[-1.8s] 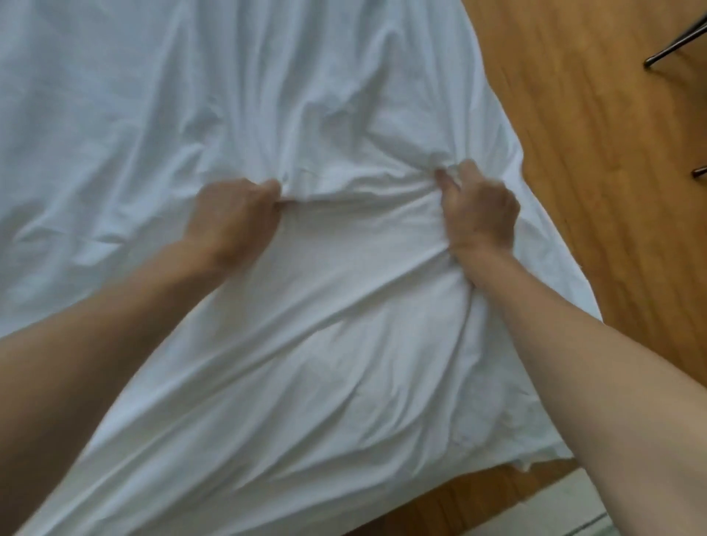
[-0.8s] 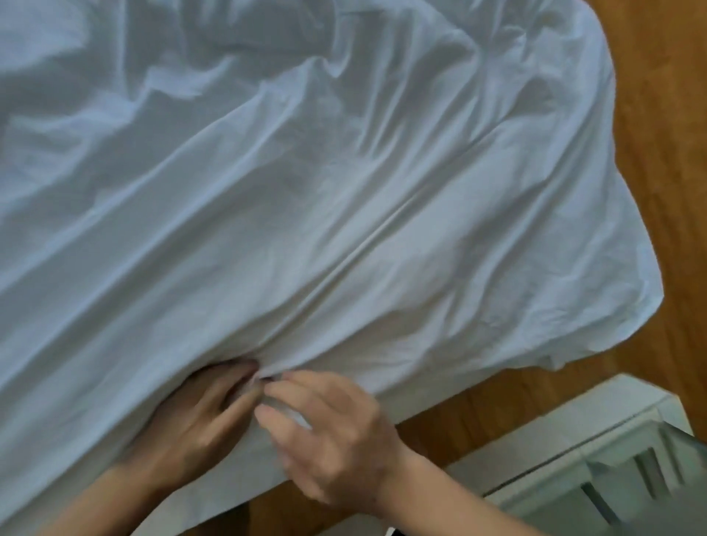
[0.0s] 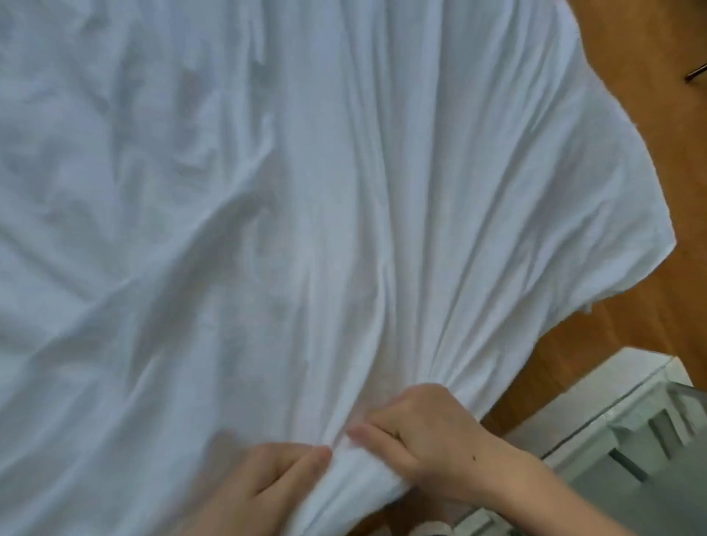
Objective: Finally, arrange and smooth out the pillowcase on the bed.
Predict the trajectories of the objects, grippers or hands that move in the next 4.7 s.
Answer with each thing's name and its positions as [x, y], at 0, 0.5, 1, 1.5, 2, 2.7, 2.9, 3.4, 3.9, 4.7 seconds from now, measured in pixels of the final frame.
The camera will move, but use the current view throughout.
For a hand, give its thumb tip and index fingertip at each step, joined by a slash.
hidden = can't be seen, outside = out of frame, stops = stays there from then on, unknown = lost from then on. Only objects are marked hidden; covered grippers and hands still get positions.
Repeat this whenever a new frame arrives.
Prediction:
white bed sheet: [298, 221] [290, 214] [254, 219] [128, 251] [74, 246] [101, 220] [174, 212] [210, 192] outside outside
left hand: outside/[332, 485] [204, 302]/[180, 266] [227, 291]/[192, 253] outside outside [49, 272]/[43, 236] [183, 254]/[181, 211] [205, 224]/[197, 187] outside outside
right hand: [349, 420]/[370, 444] [369, 245]/[378, 210] [324, 222]/[351, 183] [77, 345]/[135, 291] [111, 278]/[123, 290] [182, 234]/[198, 191] [327, 192]/[370, 174] [209, 250]/[213, 213] outside/[31, 330] outside

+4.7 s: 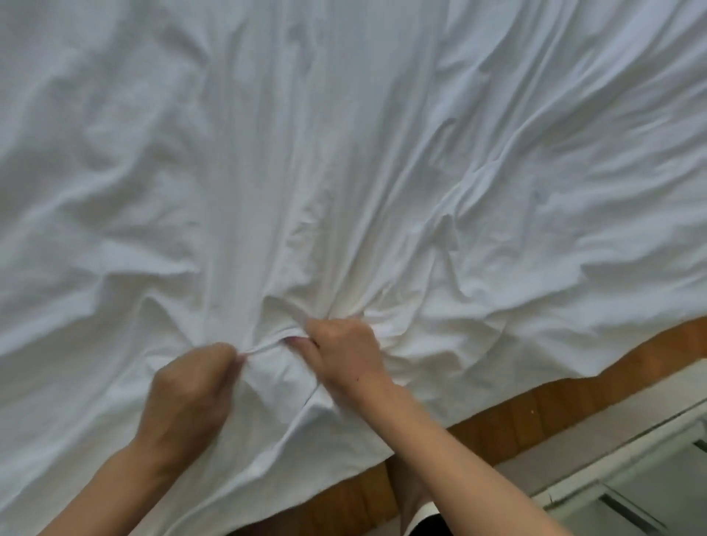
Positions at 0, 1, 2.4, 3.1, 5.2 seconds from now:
white bed sheet: [342, 210] [302, 193] [172, 271] [185, 277] [10, 225]
left hand: [233, 350]/[231, 365] [98, 219]/[18, 216] [169, 471]/[137, 420] [150, 525]/[145, 462] outside
right hand: [290, 329]/[318, 350] [211, 247]/[210, 201] [268, 371]/[268, 332] [260, 516]/[237, 456] outside

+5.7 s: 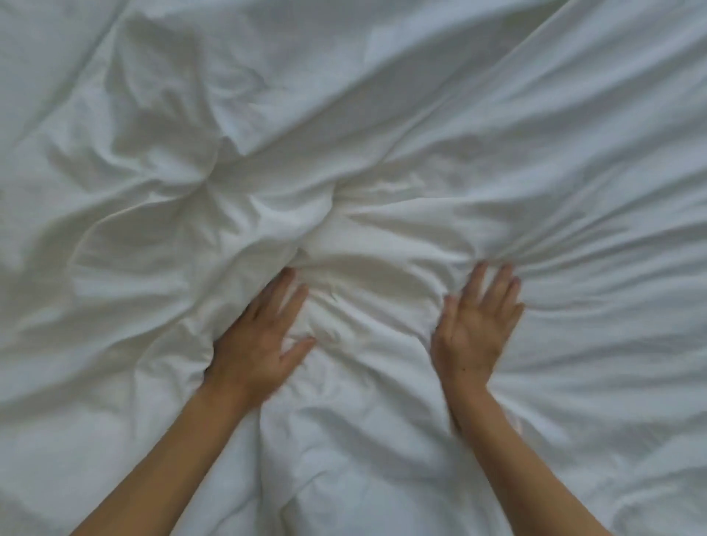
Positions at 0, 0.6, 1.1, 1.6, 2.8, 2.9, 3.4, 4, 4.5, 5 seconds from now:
white bed sheet: [365, 243] [317, 273] [301, 299] [255, 287] [296, 115] [297, 110] [314, 108] [286, 229] [243, 290] [249, 301]
left hand: [311, 326]/[302, 283] [194, 401]/[132, 410] [39, 432]/[11, 449] outside outside [18, 19]/outside outside [80, 255]/[53, 212] outside outside
right hand: [451, 295]/[480, 264] [267, 389]/[270, 345] [222, 476]/[216, 421] [216, 356]/[205, 315] [291, 194]/[290, 147] [290, 195]/[290, 146] [275, 195]/[272, 148] [41, 422]/[45, 384] [267, 290]/[288, 238] [37, 457]/[44, 397]

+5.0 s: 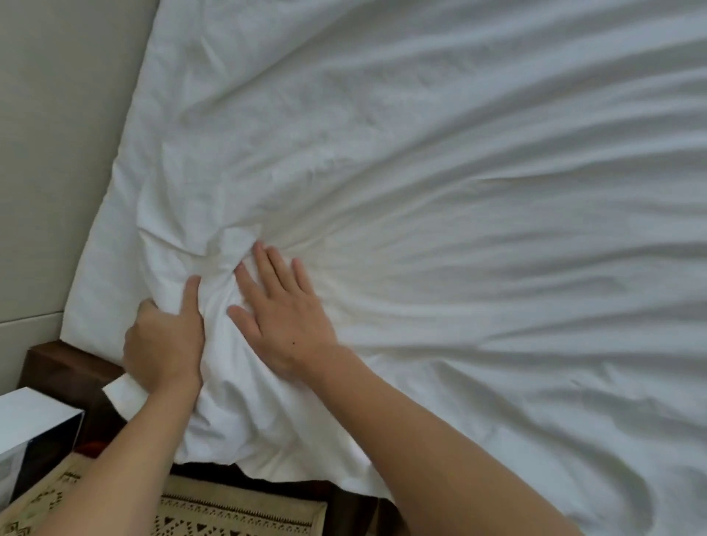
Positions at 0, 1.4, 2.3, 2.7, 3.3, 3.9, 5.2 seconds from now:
white bed sheet: [431, 221] [420, 249] [446, 235] [618, 275] outside outside outside
left hand: [192, 276]/[173, 317] [116, 318]/[71, 299] [144, 282]/[103, 279] [436, 229]/[398, 186] outside outside outside
right hand: [236, 303]/[243, 257] [318, 513]/[328, 486] [306, 396]/[294, 354] [495, 343]/[493, 305] outside outside outside

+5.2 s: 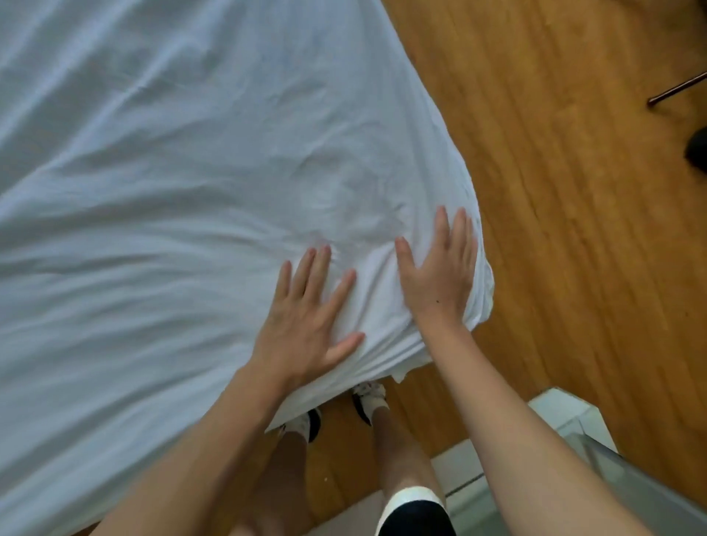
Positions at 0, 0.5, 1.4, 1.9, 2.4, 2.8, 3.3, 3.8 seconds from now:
white bed sheet: [210, 204] [284, 219] [349, 191] [310, 172] [350, 180] [366, 162] [342, 154] [343, 122]
left hand: [356, 326]/[345, 268] [418, 316]/[408, 282] [489, 268]/[497, 237] [486, 284]/[468, 250] [489, 264]/[444, 264] [523, 233]/[464, 260] [563, 205]/[498, 238] [609, 200]/[517, 241]
right hand: [404, 236]/[441, 207] [466, 293]/[471, 292] [503, 278]/[533, 306] [503, 280]/[508, 304] [508, 281]/[523, 314] [469, 251]/[469, 285] [463, 352]/[453, 324] [471, 213]/[474, 221]

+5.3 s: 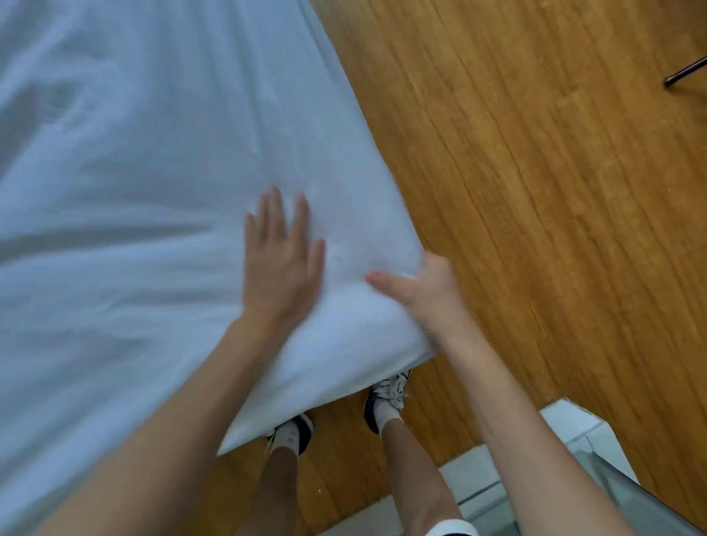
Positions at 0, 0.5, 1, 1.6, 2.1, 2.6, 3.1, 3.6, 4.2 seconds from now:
white bed sheet: [177, 210] [150, 224] [149, 234] [77, 270] [109, 269] outside [55, 129] stops
left hand: [314, 233]/[292, 197] [400, 301]/[399, 260] [118, 230]/[93, 201] [286, 368]/[289, 321] [157, 340]/[149, 298] [146, 470]/[151, 407] outside outside outside
right hand: [361, 277]/[380, 259] [401, 215]/[418, 176] [350, 224]/[368, 185] [156, 276]/[153, 226] [250, 278]/[252, 236] [260, 442]/[282, 382] outside outside outside

